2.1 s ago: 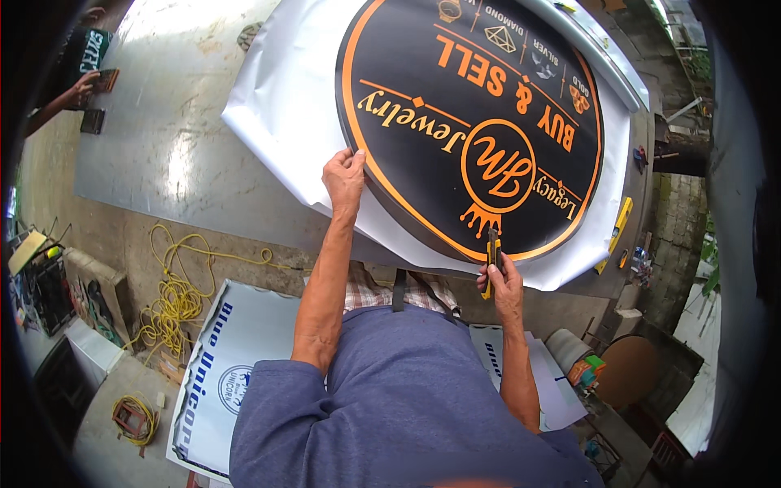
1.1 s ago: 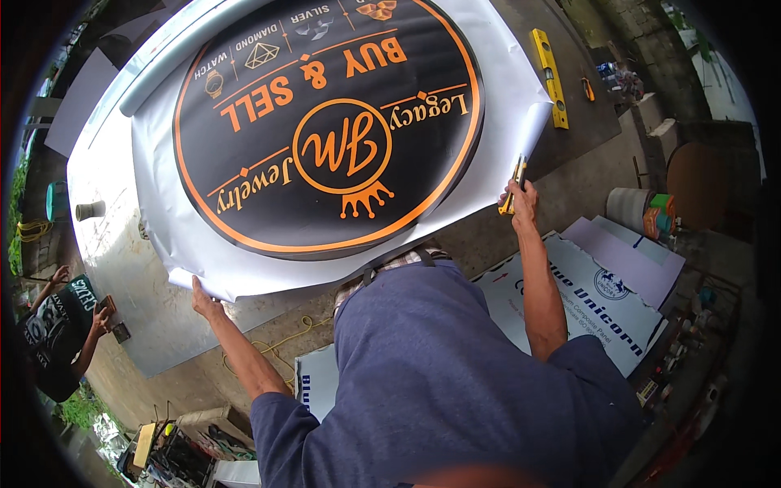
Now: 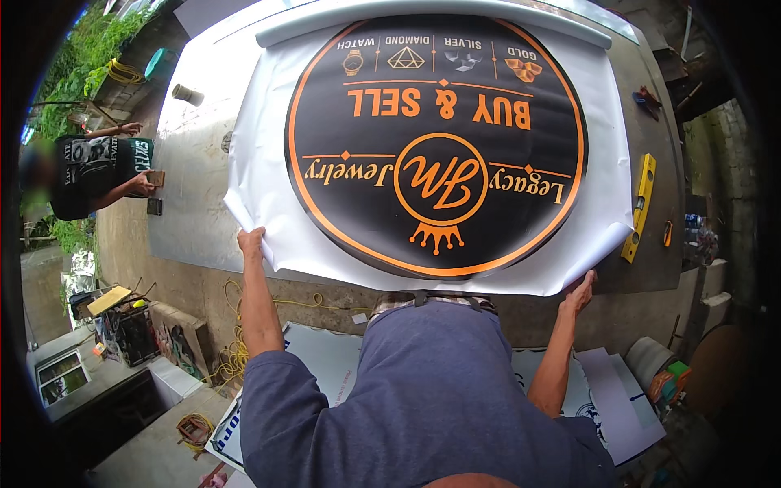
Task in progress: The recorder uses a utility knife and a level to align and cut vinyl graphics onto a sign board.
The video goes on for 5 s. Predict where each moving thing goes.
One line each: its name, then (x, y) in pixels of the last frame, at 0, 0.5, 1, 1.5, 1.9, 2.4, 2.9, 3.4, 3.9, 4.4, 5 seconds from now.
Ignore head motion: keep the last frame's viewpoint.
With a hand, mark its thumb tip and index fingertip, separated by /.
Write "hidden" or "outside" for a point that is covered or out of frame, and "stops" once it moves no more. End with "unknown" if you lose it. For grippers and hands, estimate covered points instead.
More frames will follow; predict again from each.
white vinyl sheet with round black and orange logo: (437, 132) (442, 134) (455, 141) (458, 138) (457, 156) (462, 169) (445, 162) (437, 151) (437, 134) (432, 117) (423, 133)
yellow and black utility knife: (612, 259) (611, 250) (609, 239) stops
left hand: (261, 228)/(255, 225) (276, 250)/(270, 249) (295, 282)/(288, 276) (311, 319)/(305, 324) (277, 105)/(261, 78) (290, 72)/(286, 53) (252, 72)/(247, 65) (238, 93)/(230, 87) (235, 121)/(224, 116) (237, 144)/(226, 137) (240, 139)/(227, 133)
right hand: (591, 269)/(583, 269) (548, 272)/(553, 271) (542, 270)/(543, 269) (529, 259)/(534, 257) (525, 271)/(532, 273) (518, 279)/(524, 280) (529, 269)/(536, 270) (549, 239)/(554, 238) (569, 191)/(572, 188) (572, 125)/(569, 132) (518, 259)/(516, 256)

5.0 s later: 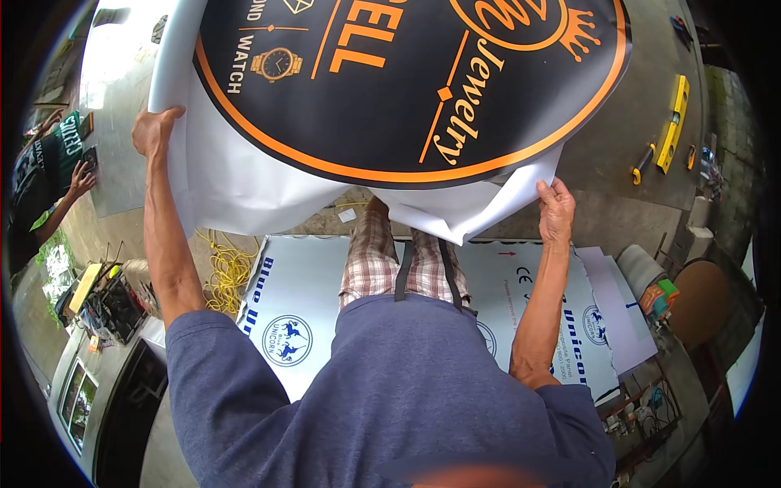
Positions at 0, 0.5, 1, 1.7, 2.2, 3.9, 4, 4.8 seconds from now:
white vinyl sheet with round black and orange logo: (409, 24) (440, 17) outside outside outside outside outside outside
yellow spirit level: (674, 122) (674, 122) (674, 122) (674, 122) (674, 122) (699, 98) (701, 91) outside
left hand: (179, 109)/(162, 108) (188, 83)/(175, 87) (226, 102)/(202, 103) (227, 106)/(196, 68) (219, 118)/(171, 96) (202, 146)/(190, 141) (202, 147)/(190, 141) (225, 139)/(189, 120)
right hand: (545, 179)/(541, 172) (647, 140)/(639, 130) (653, 88)/(635, 89) (627, 134)/(633, 122) (631, 141)/(640, 139) (675, 130)/(673, 129) (672, 121)/(671, 120) (209, 6)/outside

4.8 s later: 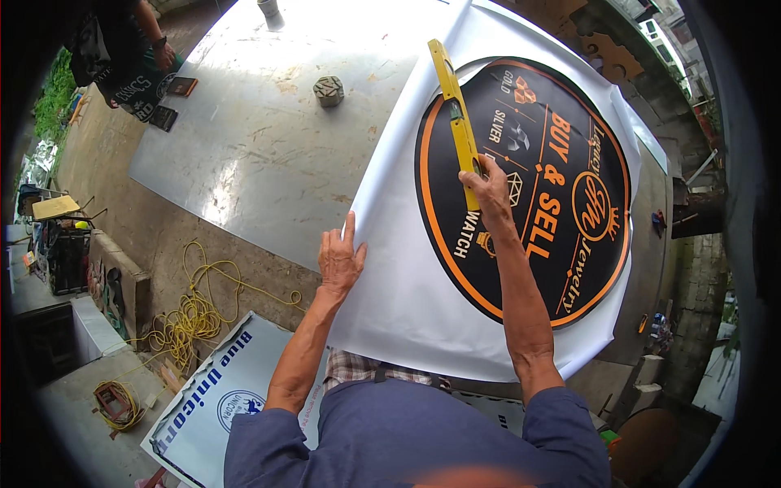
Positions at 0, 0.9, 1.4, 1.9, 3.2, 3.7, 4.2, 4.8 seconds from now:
white vinyl sheet with round black and orange logo: (555, 183) (555, 190) (555, 190) (555, 190) (555, 190) (539, 213) (539, 208) (535, 200)
yellow spirit level: (458, 116) (368, 117) (366, 126) (415, 59) (463, 222) (424, 243) (366, 187) (349, 163)
left hand: (364, 247)/(350, 212) (309, 291)/(292, 264) (205, 217)/(204, 204) (237, 140)/(234, 129) (298, 162)/(304, 148) (364, 261)/(365, 236) (323, 233)/(331, 213) (301, 222)/(312, 199)
right hand: (464, 172)/(469, 161) (362, 168)/(383, 137) (353, 174)/(385, 164) (405, 97)/(430, 87) (418, 284)/(457, 286) (392, 299)/(426, 297) (348, 245)/(378, 237) (331, 215)/(364, 207)

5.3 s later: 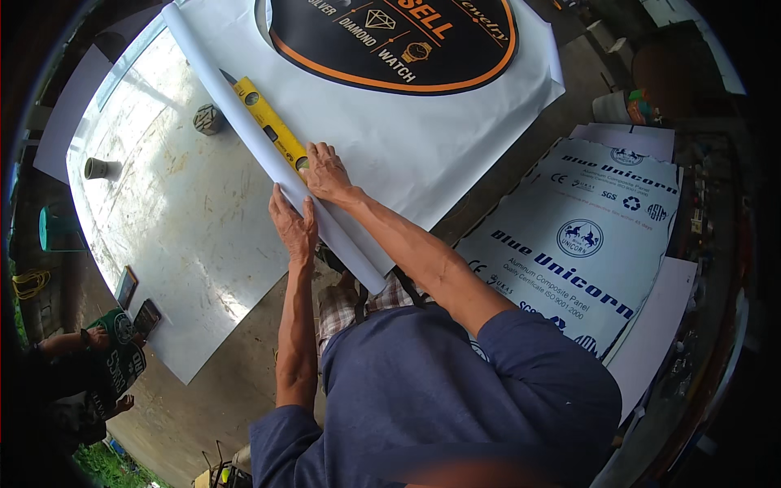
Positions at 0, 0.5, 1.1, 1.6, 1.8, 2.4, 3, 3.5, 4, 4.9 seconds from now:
white vinyl sheet with round black and orange logo: (409, 15) (407, 6) outside outside stops
yellow and black utility knife: hidden hidden hidden hidden (534, 34) (536, 33) (536, 36) (421, 96) (337, 75) (305, 60)
left hand: (310, 198)/(275, 184) (288, 185)/(263, 193) (289, 184)/(267, 191) (424, 111)/(403, 95) (458, 94)/(438, 79) (491, 77)/(472, 63) (378, 79)/(355, 65) (324, 86)/(295, 69) (299, 87)/(277, 65) (298, 90)/(277, 65)
right hand: (303, 173)/(308, 147) (467, 118)/(475, 102) (476, 101)/(484, 83) (536, 38)/(537, 34) (552, 28)/(554, 27) (538, 37)/(538, 32) (539, 32)/(529, 32) (418, 87)/(413, 95) (331, 72)/(335, 80) (299, 61)/(310, 66)

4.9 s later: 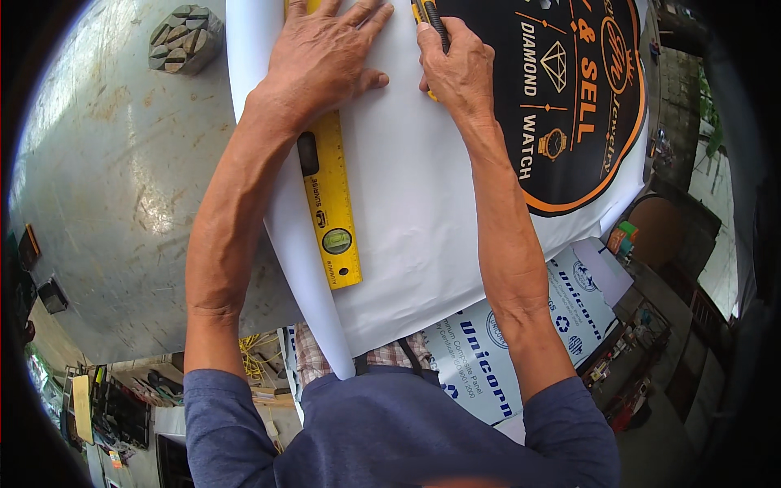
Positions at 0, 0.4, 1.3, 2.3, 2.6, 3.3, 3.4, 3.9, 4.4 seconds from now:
left hand: (388, 78)/(385, 1) (392, 91)/(389, 1) (390, 95)/outside (388, 96)/outside unknown

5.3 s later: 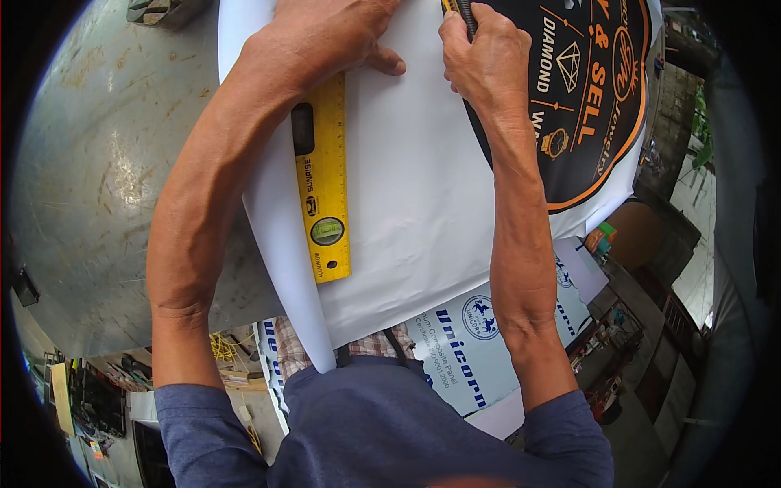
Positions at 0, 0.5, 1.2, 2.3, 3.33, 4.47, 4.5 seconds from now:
yellow and black utility knife: (460, 17) (459, 19) (460, 26) (461, 35) (463, 45) (463, 57) (464, 58)
right hand: (459, 12)/(468, 31) (458, 17)/(467, 36) (460, 25)/(467, 42) (457, 45)/(461, 58) (460, 52)/(464, 65) (460, 64)/(465, 82) (461, 64)/(465, 82)

